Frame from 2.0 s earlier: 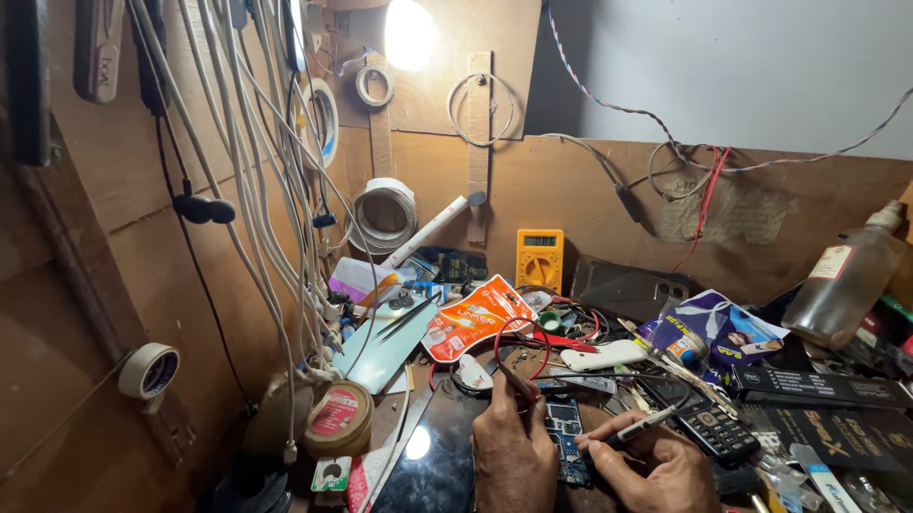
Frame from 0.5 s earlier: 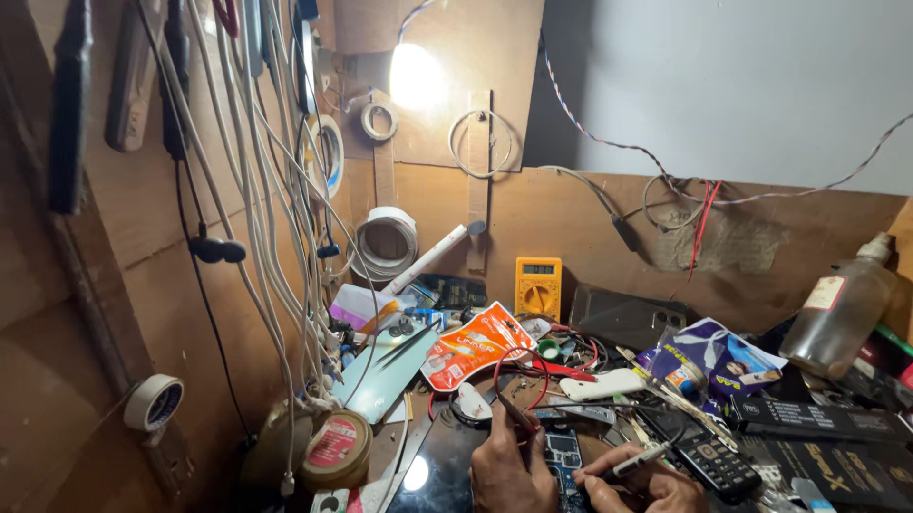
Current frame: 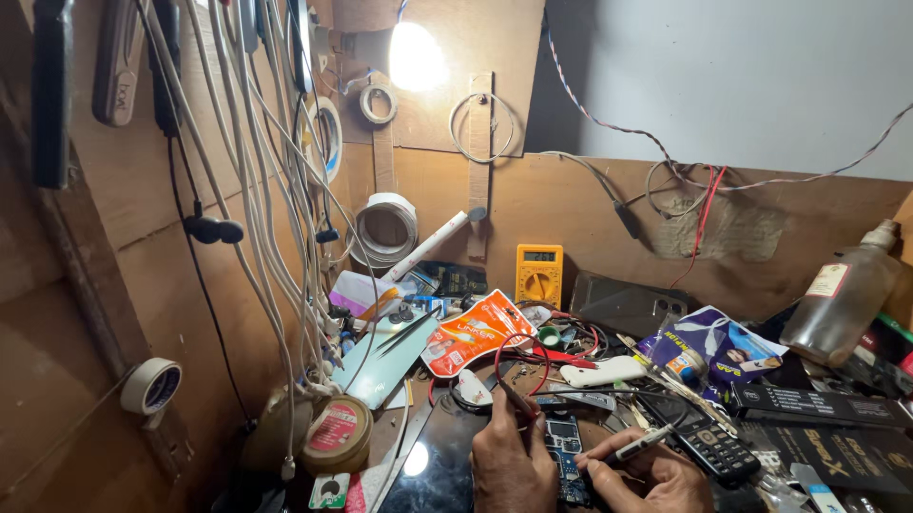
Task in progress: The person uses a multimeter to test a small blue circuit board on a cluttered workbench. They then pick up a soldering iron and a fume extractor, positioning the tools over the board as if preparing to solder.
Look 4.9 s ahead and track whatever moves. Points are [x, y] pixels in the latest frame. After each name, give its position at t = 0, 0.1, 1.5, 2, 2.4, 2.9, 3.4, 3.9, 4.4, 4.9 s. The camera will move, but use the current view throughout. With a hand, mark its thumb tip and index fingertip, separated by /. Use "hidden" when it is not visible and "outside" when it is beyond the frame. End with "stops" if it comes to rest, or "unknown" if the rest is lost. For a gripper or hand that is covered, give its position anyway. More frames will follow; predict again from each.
white multimeter probe: [641, 443] [640, 444] [636, 446] [635, 448] [637, 448] [650, 443] [644, 422] [637, 416] [637, 417] [631, 421]
right hand: [593, 460]/[597, 456] [592, 461]/[596, 457] [596, 467]/[597, 455] [593, 467]/[595, 462] [594, 466]/[596, 460] [601, 447]/[604, 436] [599, 430]/[600, 427] [593, 425]/[593, 422] [593, 427]/[594, 426] [584, 433]/[587, 430]

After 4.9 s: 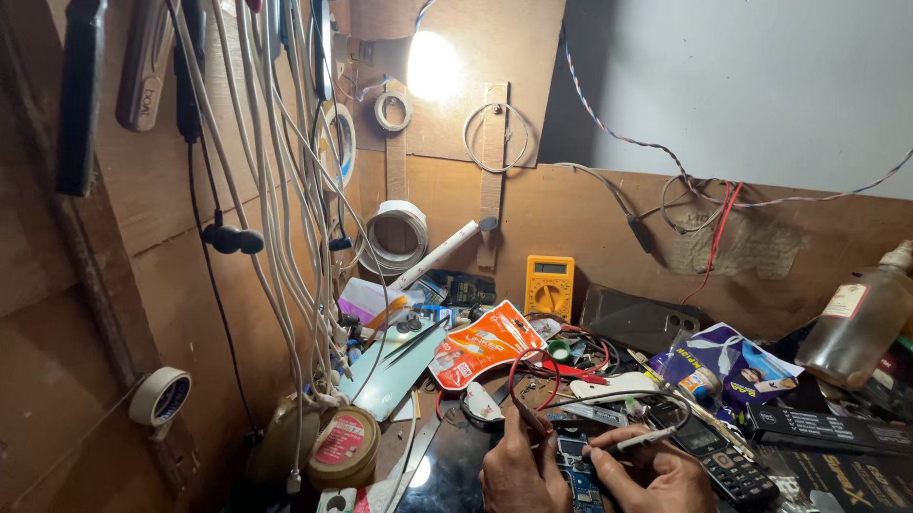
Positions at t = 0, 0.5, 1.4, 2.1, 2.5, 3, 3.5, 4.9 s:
small blue circuit board: [578, 473] [578, 473] [578, 473] [578, 473] [578, 473] [578, 473] [578, 473] [578, 434]
red multimeter probe: [531, 419] [531, 419] [529, 419] [529, 418] [558, 419] [490, 341] [475, 371] [475, 371]
white multimeter probe: [642, 439] [640, 439] [638, 439] [658, 437] [566, 404] [505, 333] [501, 368] [501, 368]
left hand: [549, 439]/[536, 411] [549, 438]/[536, 411] [547, 438]/[538, 414] [548, 434]/[535, 410] [589, 421]/[568, 406] [501, 350]/[485, 349] [531, 424]/[535, 413] [571, 440]/[544, 428]
right hand: [595, 451]/[598, 447] [593, 448]/[594, 445] [592, 452]/[594, 446] [617, 453]/[624, 454] [584, 449]/[585, 434] [613, 430]/[618, 431] [598, 441]/[607, 437] [619, 432]/[623, 428]

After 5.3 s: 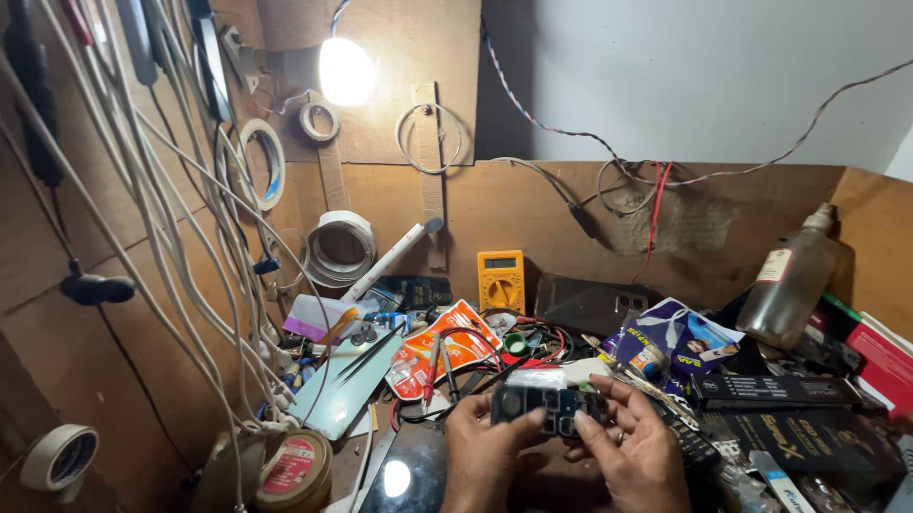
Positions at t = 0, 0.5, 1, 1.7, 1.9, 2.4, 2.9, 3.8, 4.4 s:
small blue circuit board: [549, 410] [563, 447] [548, 448] hidden hidden hidden hidden hidden hidden
black hot air gun with red hose: hidden hidden hidden hidden hidden [376, 151] [424, 110] [399, 209] [133, 93]
left hand: [538, 412]/[510, 400] [550, 488]/[527, 468] [544, 492]/[521, 469] [569, 422]/[544, 410] [660, 412]/[624, 379] [544, 431]/[517, 400] [442, 173]/[420, 143] [379, 244]/[375, 238] [207, 205]/[190, 233]
right hand: [578, 416]/[588, 380] [576, 422]/[591, 377] [559, 440]/[568, 393] [571, 416]/[573, 384] [686, 398]/[689, 372] [720, 399]/[727, 350] [449, 171]/[460, 115] [470, 241]/[528, 182] [286, 367]/[319, 259]

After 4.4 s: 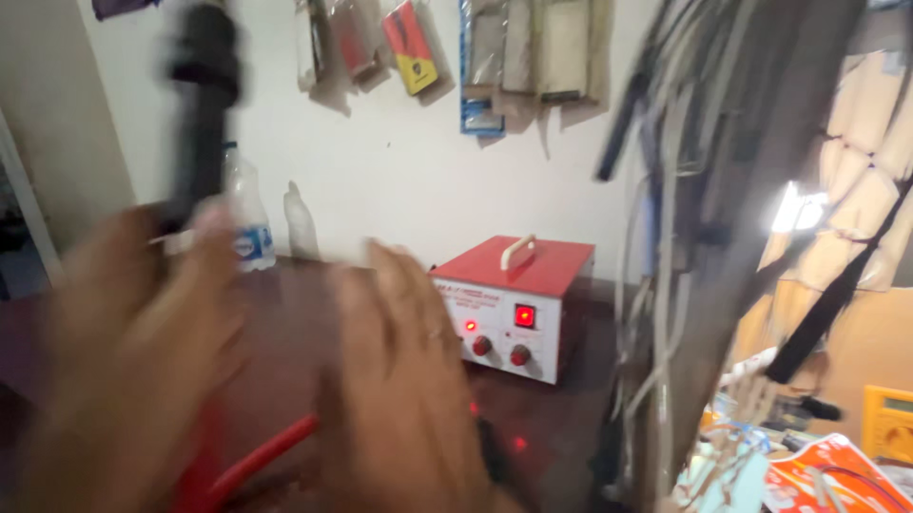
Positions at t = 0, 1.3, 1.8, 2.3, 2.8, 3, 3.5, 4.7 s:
small blue circuit board: hidden hidden [549, 480] [549, 480] [539, 470] [535, 459] [551, 457] [551, 457]
black hot air gun with red hose: [198, 143] [544, 312] [528, 306] [473, 319] [482, 339] [499, 345] [535, 360] [529, 351]
left hand: [255, 232]/[239, 256] [563, 371]/[480, 306] [519, 303]/[513, 287] [455, 252]/[490, 301] [479, 267]/[492, 322] [500, 276]/[503, 302] [552, 293]/[543, 341] [539, 291]/[531, 331]
right hand: [328, 372]/[355, 277] [532, 329]/[534, 281] [538, 320]/[534, 270] [599, 415]/[621, 405] [577, 503]/[571, 435] [589, 478]/[573, 412] [628, 436]/[629, 415] [705, 411]/[723, 401]

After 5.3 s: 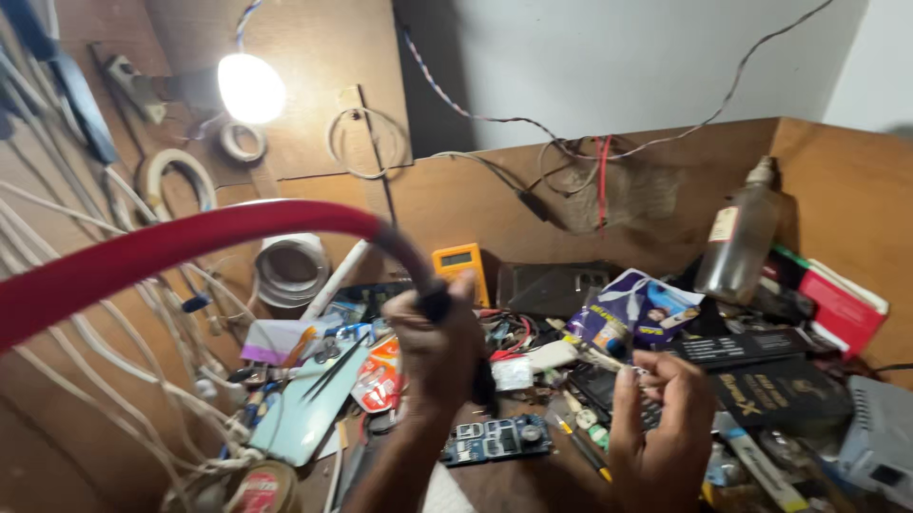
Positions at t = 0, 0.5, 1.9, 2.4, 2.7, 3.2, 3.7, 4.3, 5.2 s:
black hot air gun with red hose: [459, 349] [465, 364] [466, 358] [484, 361] [477, 360] [465, 345] [471, 357] [459, 353] [483, 351]
left hand: [467, 278]/[460, 322] [477, 287]/[470, 328] [479, 287]/[477, 329] [486, 279]/[482, 325] [482, 279]/[480, 326] [473, 272]/[473, 318] [480, 275]/[481, 320] [474, 274]/[475, 318] [481, 274]/[484, 319]

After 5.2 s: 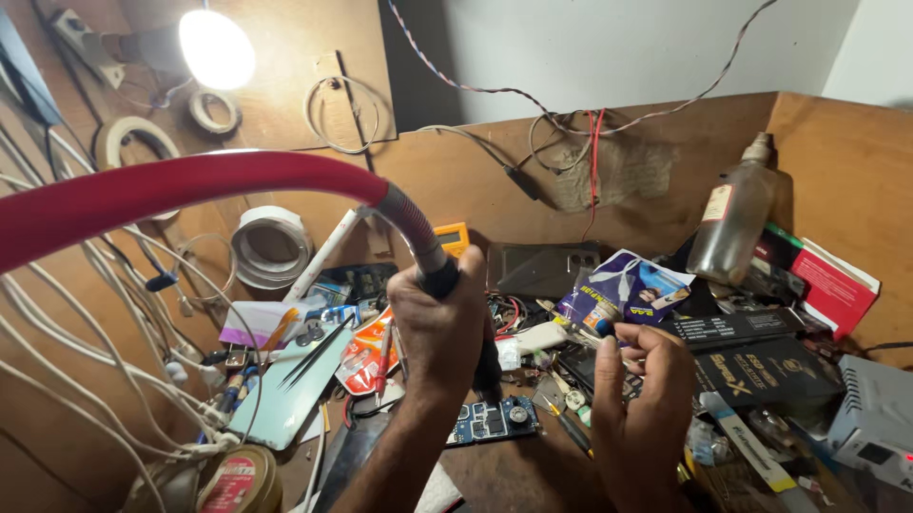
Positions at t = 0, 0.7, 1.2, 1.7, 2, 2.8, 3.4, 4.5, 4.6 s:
black hot air gun with red hose: [466, 332] [461, 341] [449, 345] [467, 340] [465, 341] [444, 337] [451, 331] [449, 341] [443, 336]

